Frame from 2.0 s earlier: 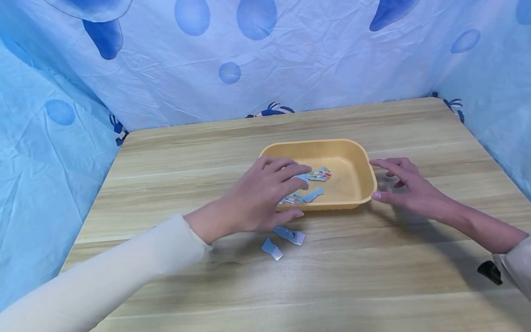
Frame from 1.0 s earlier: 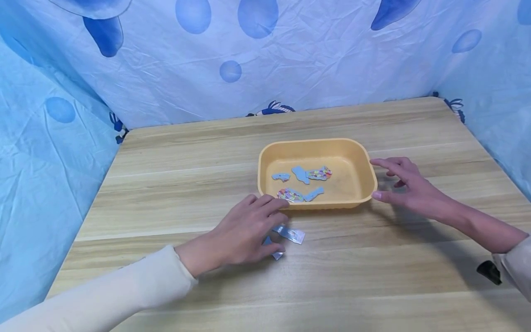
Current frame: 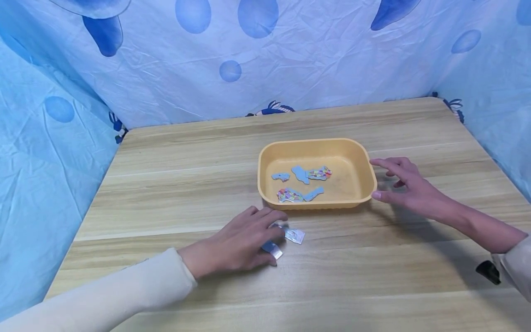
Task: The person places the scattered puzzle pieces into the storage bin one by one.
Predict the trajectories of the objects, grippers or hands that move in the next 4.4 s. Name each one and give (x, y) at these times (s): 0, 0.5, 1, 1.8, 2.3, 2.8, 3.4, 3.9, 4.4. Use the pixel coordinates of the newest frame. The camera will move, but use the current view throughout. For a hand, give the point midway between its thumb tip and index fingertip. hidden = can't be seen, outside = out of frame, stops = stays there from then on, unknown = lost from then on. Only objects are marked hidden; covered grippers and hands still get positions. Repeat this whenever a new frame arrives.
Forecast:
short blue and white puzzle piece: (272, 249) (272, 249) (272, 249) (272, 246) (273, 247) (279, 257) (287, 258) (295, 243) (299, 227)
left hand: (276, 255) (272, 258) (268, 251) (265, 249) (265, 252) (271, 260) (280, 258) (286, 243) (286, 228)

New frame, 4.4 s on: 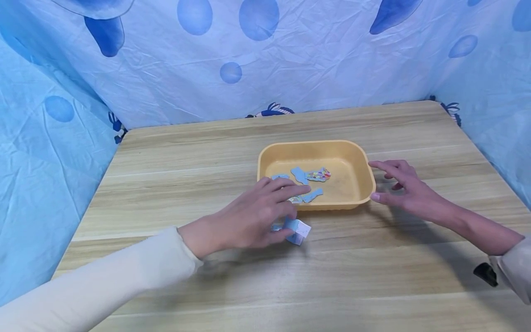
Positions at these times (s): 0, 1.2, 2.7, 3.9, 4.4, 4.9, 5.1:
short blue and white puzzle piece: (299, 227) (305, 201) (331, 185) (336, 189) (338, 195) stops
left hand: (286, 229) (294, 202) (320, 187) (330, 190) (334, 194) stops

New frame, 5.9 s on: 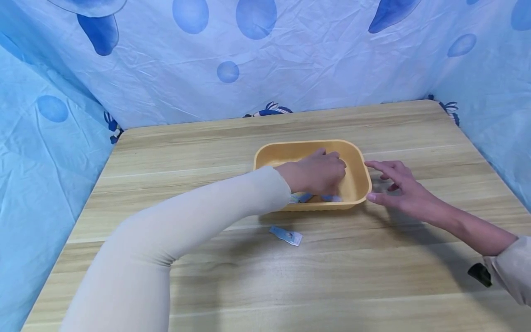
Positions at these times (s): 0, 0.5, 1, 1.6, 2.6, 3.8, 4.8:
left hand: (333, 191) (318, 191) (309, 193) (307, 210) (296, 247) (284, 241) (278, 244)

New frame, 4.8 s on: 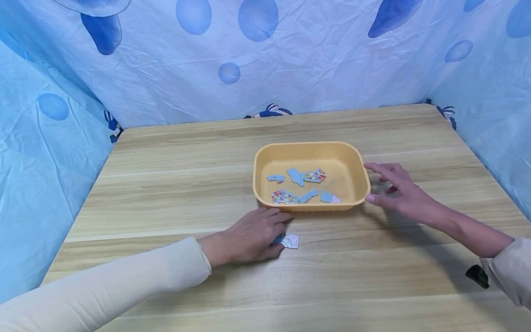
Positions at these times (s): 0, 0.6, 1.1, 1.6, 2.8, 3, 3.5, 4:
long blue puzzle piece with dark mark: (286, 241) (288, 247) (301, 247) (310, 211) (330, 177) (335, 180) (338, 180) (337, 187)
left hand: (277, 243) (280, 250) (294, 247) (302, 212) (320, 179) (324, 183) (326, 183) (327, 187)

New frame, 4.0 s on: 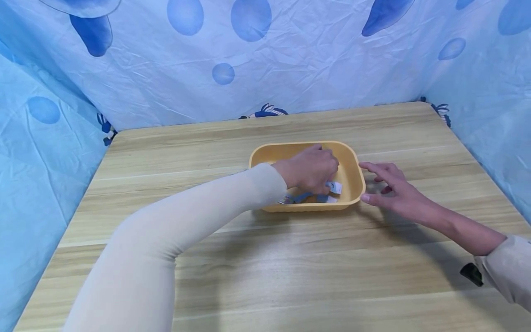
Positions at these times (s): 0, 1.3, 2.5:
left hand: (323, 187) (329, 188) (330, 175)

